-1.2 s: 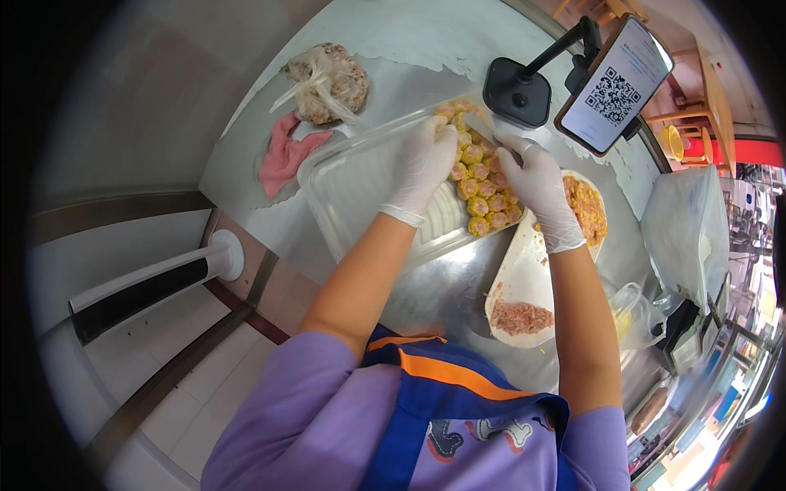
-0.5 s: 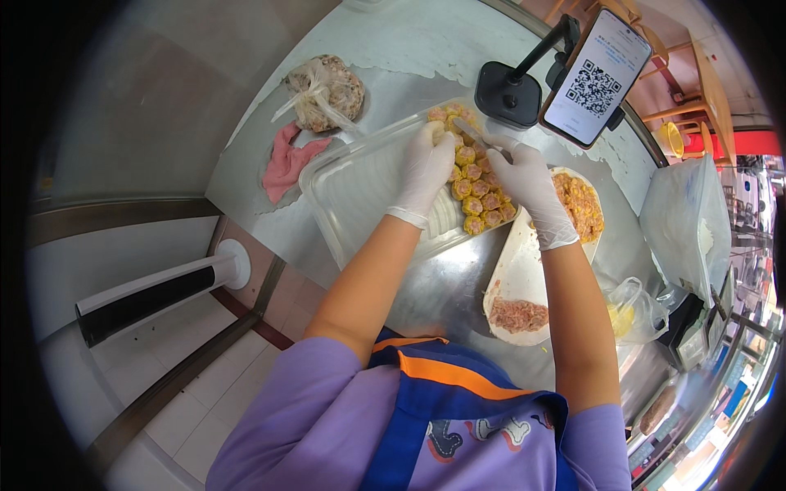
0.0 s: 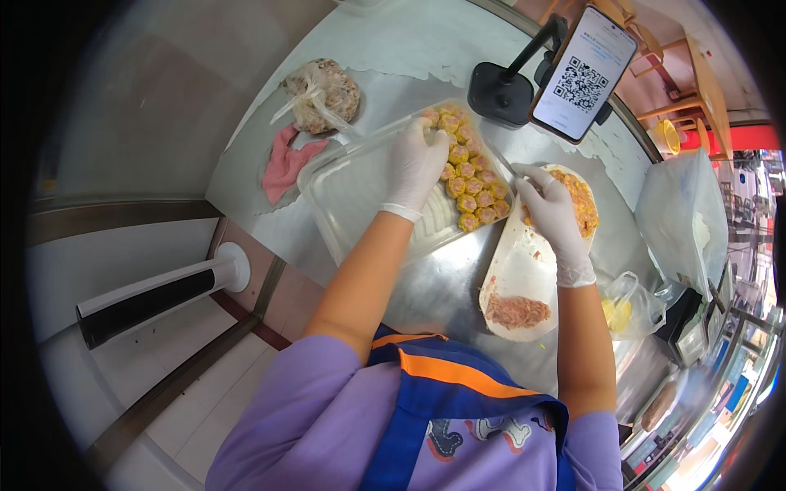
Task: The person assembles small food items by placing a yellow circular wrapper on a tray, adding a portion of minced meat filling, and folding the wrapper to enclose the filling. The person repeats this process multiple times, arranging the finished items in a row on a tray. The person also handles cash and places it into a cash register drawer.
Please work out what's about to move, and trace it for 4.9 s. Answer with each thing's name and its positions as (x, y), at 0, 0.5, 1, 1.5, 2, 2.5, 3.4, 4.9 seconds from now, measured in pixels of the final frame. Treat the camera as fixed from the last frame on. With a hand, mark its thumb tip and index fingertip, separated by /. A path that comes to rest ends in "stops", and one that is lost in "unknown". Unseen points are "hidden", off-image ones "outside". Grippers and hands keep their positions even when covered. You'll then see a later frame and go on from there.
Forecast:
metal filling spatula: (505, 164) (546, 257) (592, 347) (584, 382) (580, 382) (578, 385) hidden (544, 342)
stack of yellow round wrappers: (608, 314) (608, 314) (608, 314) (608, 314) (608, 314) (598, 309) (598, 316) (455, 309)
yellow dumpling: (430, 134) (426, 129) (422, 124) stops
left hand: (445, 131)/(433, 122) (446, 123)/(451, 118) (477, 158)/(478, 137) (613, 282)/(613, 276) (611, 300)/(613, 285) (585, 313)/(596, 282) (588, 314)/(601, 278) (445, 318)/(459, 291)
right hand: (520, 183)/(515, 171) (554, 282)/(553, 266) (587, 361)/(591, 348) (571, 389)/(569, 380) (567, 390)/(564, 381) (565, 391)/(564, 382) (555, 354)/(556, 339) (535, 356)/(529, 346)

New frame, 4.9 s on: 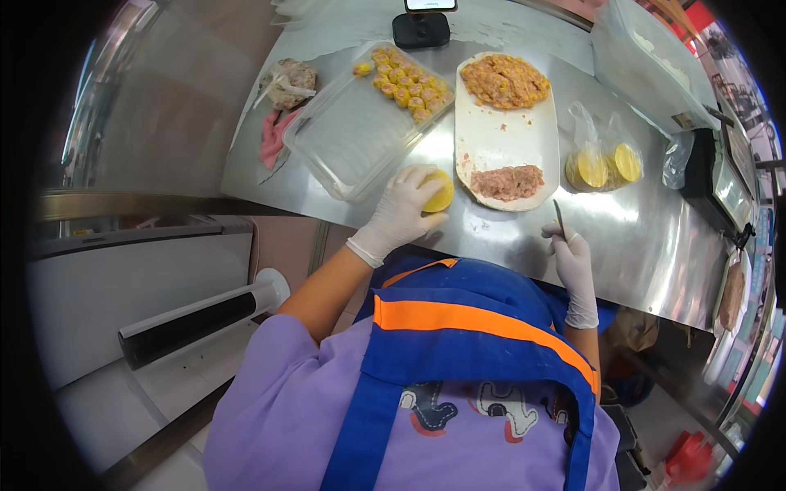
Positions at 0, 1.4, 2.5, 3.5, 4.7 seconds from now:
metal filling spatula: (560, 220) (572, 231) (583, 238) (556, 226) hidden
stack of yellow round wrappers: (436, 191) (394, 179) stops
yellow round wrapper: hidden (444, 205) (444, 205) (452, 201) (467, 224)
left hand: (440, 217)/(440, 182) (360, 80)/(358, 88) (371, 65)/(365, 56) (454, 222)/(449, 213) (460, 221)/(460, 225)
right hand: (557, 238)/(546, 230) (564, 249)/(554, 244) (575, 255)/(566, 250) (552, 242)/(542, 239) (473, 227)/(472, 225)

